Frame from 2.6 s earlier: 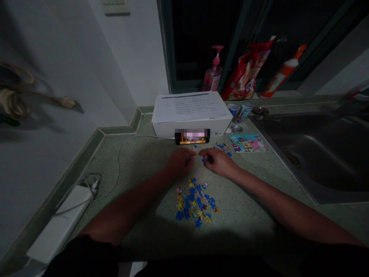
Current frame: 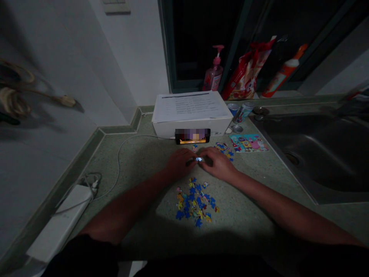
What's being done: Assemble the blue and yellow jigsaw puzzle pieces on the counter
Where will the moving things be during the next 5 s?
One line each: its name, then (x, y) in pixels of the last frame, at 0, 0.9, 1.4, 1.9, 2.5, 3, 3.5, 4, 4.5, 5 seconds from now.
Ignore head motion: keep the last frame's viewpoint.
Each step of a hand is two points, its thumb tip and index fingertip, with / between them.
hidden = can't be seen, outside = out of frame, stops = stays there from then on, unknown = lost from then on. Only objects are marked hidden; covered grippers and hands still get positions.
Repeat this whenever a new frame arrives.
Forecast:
blue jigsaw piece: (199, 159) (200, 159) (197, 166) (194, 171) (194, 179) stops
pink jigsaw piece: (195, 158) (195, 158) (191, 154) (192, 152) (194, 151) stops
multicolored jigsaw piece: (195, 146) (195, 146) (195, 146) (195, 146) (196, 148) (194, 153) (193, 158) (192, 161) (192, 162) (193, 164)
left hand: (194, 161)/(197, 158) (195, 161)/(196, 159) (189, 155)/(192, 153) (189, 156)/(192, 153) (195, 165)/(201, 156) (196, 164)/(200, 165) (192, 159)/(193, 156) (187, 154)/(188, 155) (184, 156)/(189, 154) (186, 157)/(190, 154)
right hand: (201, 162)/(198, 159) (200, 161)/(199, 158) (199, 168)/(195, 167) (197, 172)/(195, 174) (195, 175)/(195, 180) (204, 159)/(198, 158) (202, 161)/(196, 159) (202, 161)/(197, 159) (196, 167)/(189, 164) (196, 166)/(192, 169)

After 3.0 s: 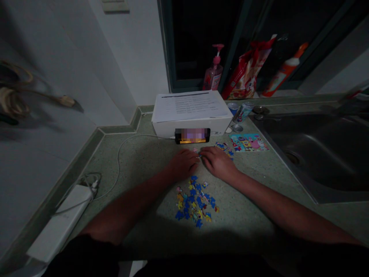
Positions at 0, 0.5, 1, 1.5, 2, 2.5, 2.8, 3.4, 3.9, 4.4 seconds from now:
multicolored jigsaw piece: (194, 153) (193, 158) (192, 161) (192, 161) (193, 164) (194, 161) (196, 161) (196, 160) (197, 159) (198, 157)
left hand: (196, 164)/(200, 165) (192, 159)/(193, 155) (187, 153)/(188, 155) (184, 156)/(189, 154) (186, 157)/(190, 154) (191, 160)/(194, 159) (194, 162)/(195, 162) stops
right hand: (204, 158)/(197, 158) (202, 161)/(196, 159) (202, 161)/(197, 159) (195, 167)/(189, 164) (196, 166)/(192, 169) (200, 162)/(195, 165) (201, 161)/(196, 163) (199, 162)/(198, 162) (199, 162)/(197, 161) (202, 160)/(199, 160)

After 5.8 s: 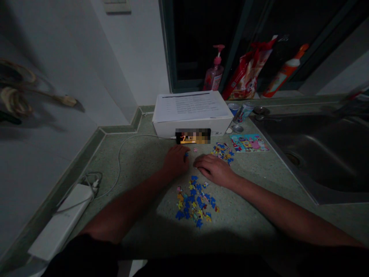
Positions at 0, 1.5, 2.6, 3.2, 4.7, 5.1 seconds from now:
multicolored jigsaw piece: (187, 153) (189, 155) (194, 160) (195, 161) hidden hidden
light blue patterned jigsaw piece: hidden (195, 175) (198, 163) (199, 161) hidden hidden
left hand: (184, 158)/(189, 151) (189, 157)/(192, 153) (193, 162)/(197, 160) (193, 162)/(197, 160) (195, 164)/(202, 158) (195, 165)/(201, 159)
right hand: (199, 168)/(193, 170) (197, 171)/(192, 176) (197, 164)/(194, 160) (199, 163)/(196, 160) (203, 158)/(198, 154) (205, 156)/(200, 151)

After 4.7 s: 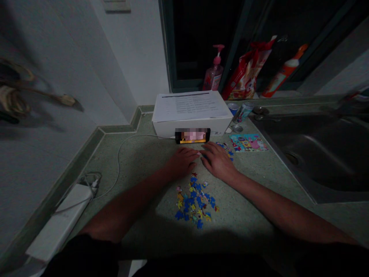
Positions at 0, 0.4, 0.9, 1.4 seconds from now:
left hand: (195, 163)/(201, 158) (194, 165)/(201, 159) (191, 157)/(196, 158) (189, 157)/(192, 157)

